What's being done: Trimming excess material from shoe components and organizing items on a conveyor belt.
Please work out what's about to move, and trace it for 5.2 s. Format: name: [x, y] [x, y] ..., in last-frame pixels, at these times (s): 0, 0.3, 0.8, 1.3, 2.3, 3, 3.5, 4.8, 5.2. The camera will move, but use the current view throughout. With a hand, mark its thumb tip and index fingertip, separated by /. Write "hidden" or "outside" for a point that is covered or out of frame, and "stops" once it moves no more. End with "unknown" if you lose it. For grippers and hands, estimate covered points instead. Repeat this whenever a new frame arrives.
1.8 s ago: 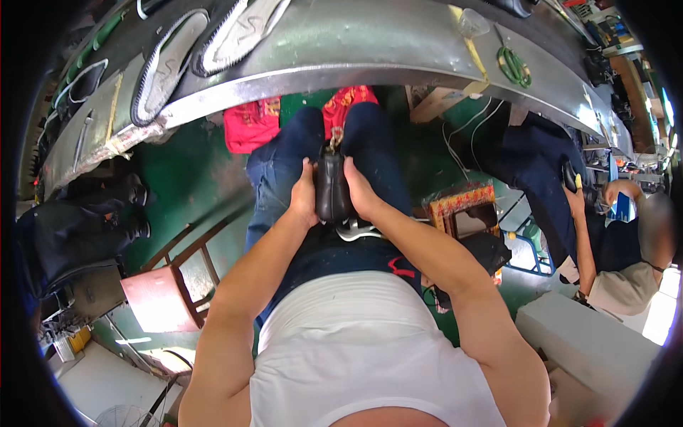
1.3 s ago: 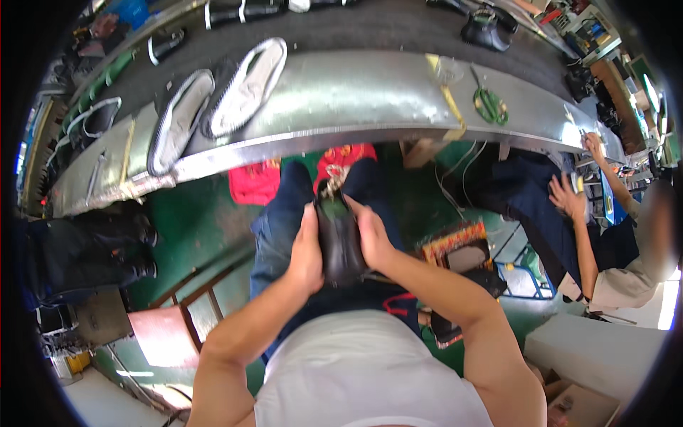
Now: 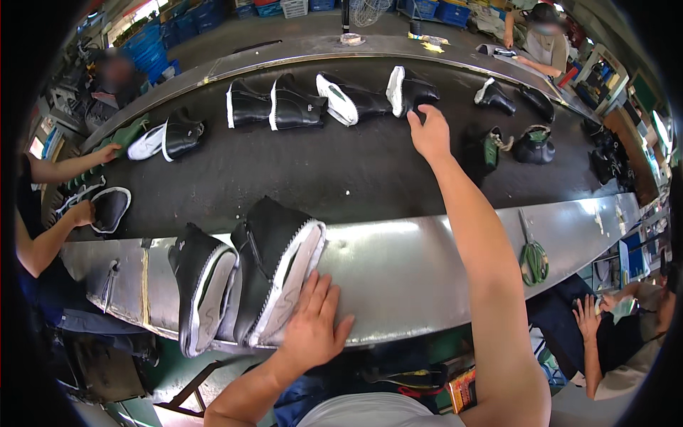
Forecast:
black ankle boot with white insole: [411, 91] [412, 89] [431, 123] [351, 421] [356, 410] [362, 404] [363, 399] [381, 391] [380, 393]
metal lasting pliers with yellowish handles: [400, 378] [400, 378] [400, 378] [400, 378] [407, 377] [379, 365] [379, 345] [389, 370] [389, 362]
left hand: [348, 320]/[335, 288] [350, 325]/[335, 293] [349, 315]/[328, 276] [323, 395]/[305, 356] [346, 371]/[343, 356] [354, 368]/[354, 350] [358, 358]/[359, 344] [372, 401]/[356, 367] [376, 401]/[357, 370]
right hand: [409, 114]/[422, 106] [399, 102]/[417, 108] [473, 147]/[450, 144] [393, 419]/[388, 386] [431, 413]/[425, 395] [385, 406]/[374, 410] [383, 390]/[391, 389] [411, 409]/[406, 390] [418, 402]/[411, 385]

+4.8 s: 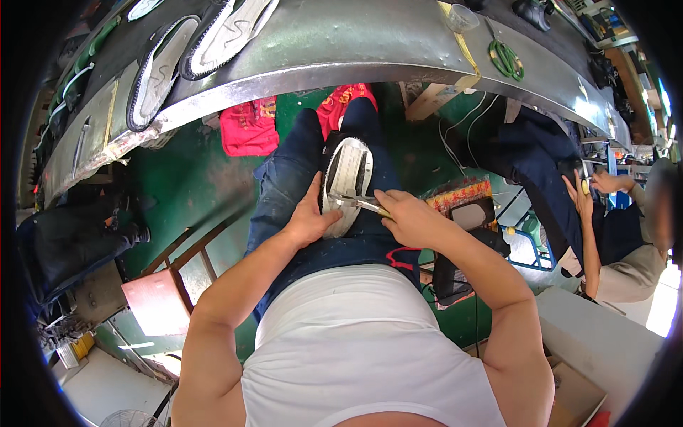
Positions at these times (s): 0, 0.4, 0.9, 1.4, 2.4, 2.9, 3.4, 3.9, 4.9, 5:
black ankle boot with white insole: [346, 184] [346, 187] [344, 182] [347, 184] [342, 185] [320, 156] [348, 190] [355, 189] stops
metal lasting pliers with yellowish handles: [363, 203] [361, 192] [355, 195] [368, 181] [359, 190] [403, 186] [384, 202] [378, 187] [381, 179] [376, 179]
left hand: [339, 214]/[320, 172] [344, 213]/[322, 178] [313, 170]/[320, 166] [332, 185]/[323, 161] [343, 224]/[319, 183] [327, 135]/[305, 99] [336, 194]/[327, 175] [335, 185]/[331, 182] [351, 195]/[332, 157] [347, 191]/[329, 156]
right hand: [385, 221]/[378, 194] [393, 206]/[384, 185] [366, 213]/[371, 202] [378, 199]/[384, 189] [368, 200]/[378, 209] [398, 199]/[393, 197] [396, 227]/[399, 222] [392, 210]/[406, 212] [395, 192]/[398, 181] [383, 199]/[393, 203]

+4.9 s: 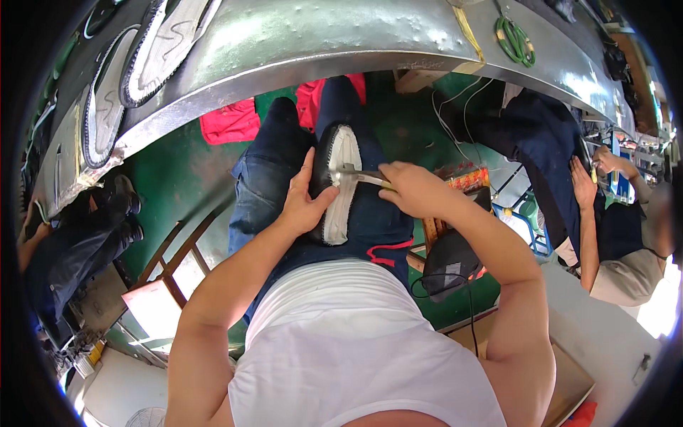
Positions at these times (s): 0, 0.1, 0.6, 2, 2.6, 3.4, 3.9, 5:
black ankle boot with white insole: [336, 181] [336, 182] [340, 181] [336, 180] [321, 143] [335, 49] outside hidden
metal lasting pliers with yellowish handles: [365, 177] [360, 176] [382, 164] [359, 195] [392, 219] [369, 221] stops
left hand: [334, 193]/[311, 151] [329, 188]/[307, 151] [333, 186]/[334, 152] [332, 214]/[305, 169] [227, 122]/[299, 108] [287, 65]/[331, 69] [283, 201]/[289, 195] [358, 265]/[368, 259]
right hand: [381, 191]/[384, 177] [368, 198]/[380, 199] [382, 177]/[386, 194] [366, 211]/[377, 214] [377, 195]/[378, 208] [341, 96]/[341, 46] outside [377, 273]/[381, 267]

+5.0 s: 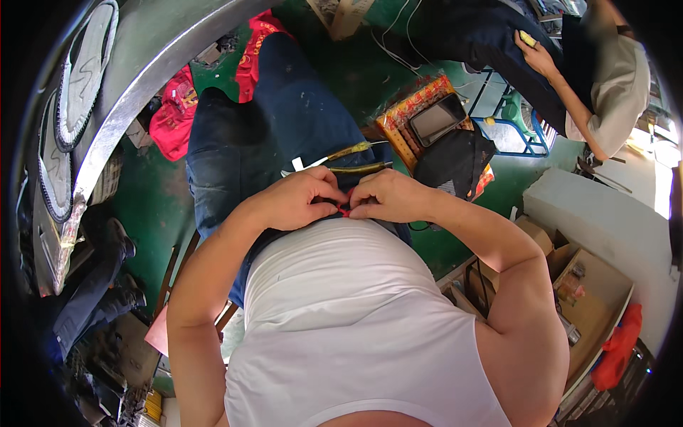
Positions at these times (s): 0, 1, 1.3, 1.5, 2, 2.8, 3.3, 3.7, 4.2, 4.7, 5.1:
green-handled scissors: outside outside outside outside outside outside outside [421, 26] [414, 200] [411, 223] [411, 222]
left hand: [332, 212]/[343, 203] [340, 209]/[322, 201] [339, 206]/[319, 199] [334, 203]/[324, 194] [335, 204]/[338, 192] [343, 211]/[343, 201] [338, 206]/[344, 187] [331, 205]/[328, 196] stops
right hand: [357, 215]/[360, 207] [351, 186]/[360, 195] [347, 169]/[358, 183] [354, 189]/[355, 188] [361, 191]/[357, 181] [333, 96]/[337, 91] outside outside [411, 214]/[427, 224] [410, 232]/[424, 249] [409, 231]/[421, 247]

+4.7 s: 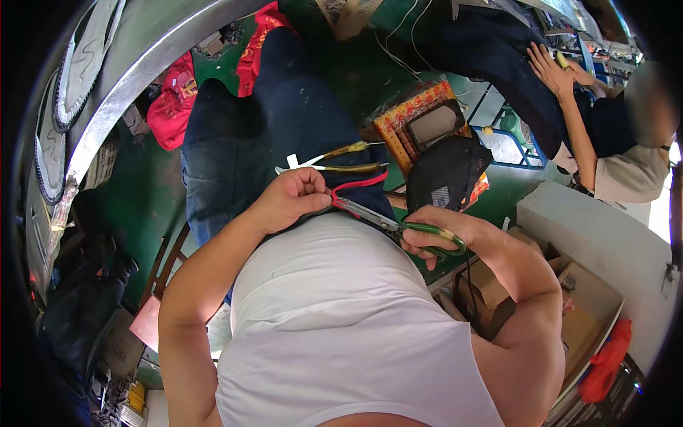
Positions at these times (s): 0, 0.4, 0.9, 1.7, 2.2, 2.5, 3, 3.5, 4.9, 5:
green-handled scissors: [403, 227] [403, 227] [396, 216] [435, 60] outside outside stops
left hand: [329, 201]/[321, 193] [329, 200]/[321, 192] [333, 201]/[336, 178] [346, 206]/[354, 187] [339, 124]/[335, 102] [255, 65]/[251, 46] [127, 400]/[126, 359] [199, 231]/[200, 198] unknown
right hand: [402, 237]/[415, 255] [401, 236]/[411, 253] [407, 216]/[402, 244] [424, 80]/[436, 76] outside [352, 141]/[332, 142] outside [516, 43]/[508, 35] outside outside

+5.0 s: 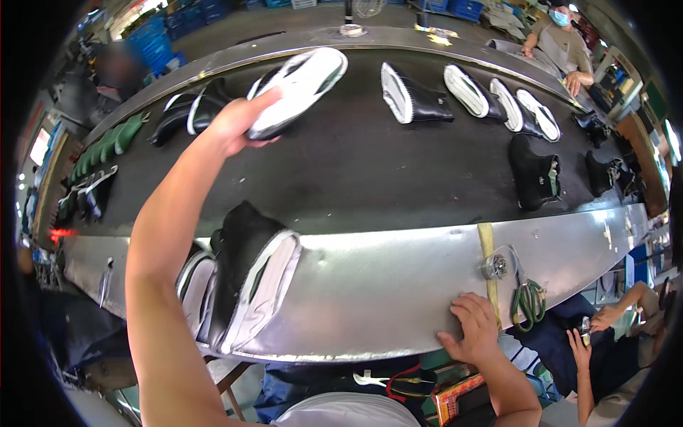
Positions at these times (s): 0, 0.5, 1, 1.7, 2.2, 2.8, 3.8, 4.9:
metal lasting pliers with yellowish handles: [386, 381] [386, 381] [386, 381] [386, 381] [386, 381] [393, 379] [400, 358] [462, 324]
black ankle boot with white insole: [299, 91] [133, 268] stops
black ankle boot with white insole: [263, 83] [263, 83] [288, 99] [302, 302] outside outside outside outside
left hand: [280, 93]/[282, 114] [135, 281]/[126, 280] [262, 102]/[255, 112] [256, 150]/[271, 157] outside [334, 402]/[323, 361] [332, 388]/[333, 366] [335, 380]/[338, 361]
right hand: [441, 334]/[454, 311] [440, 324]/[453, 302] [440, 332]/[452, 310] [447, 323]/[453, 304] [444, 408]/[390, 407] outside/[403, 404] [403, 401]/[413, 393] [444, 401]/[445, 385]

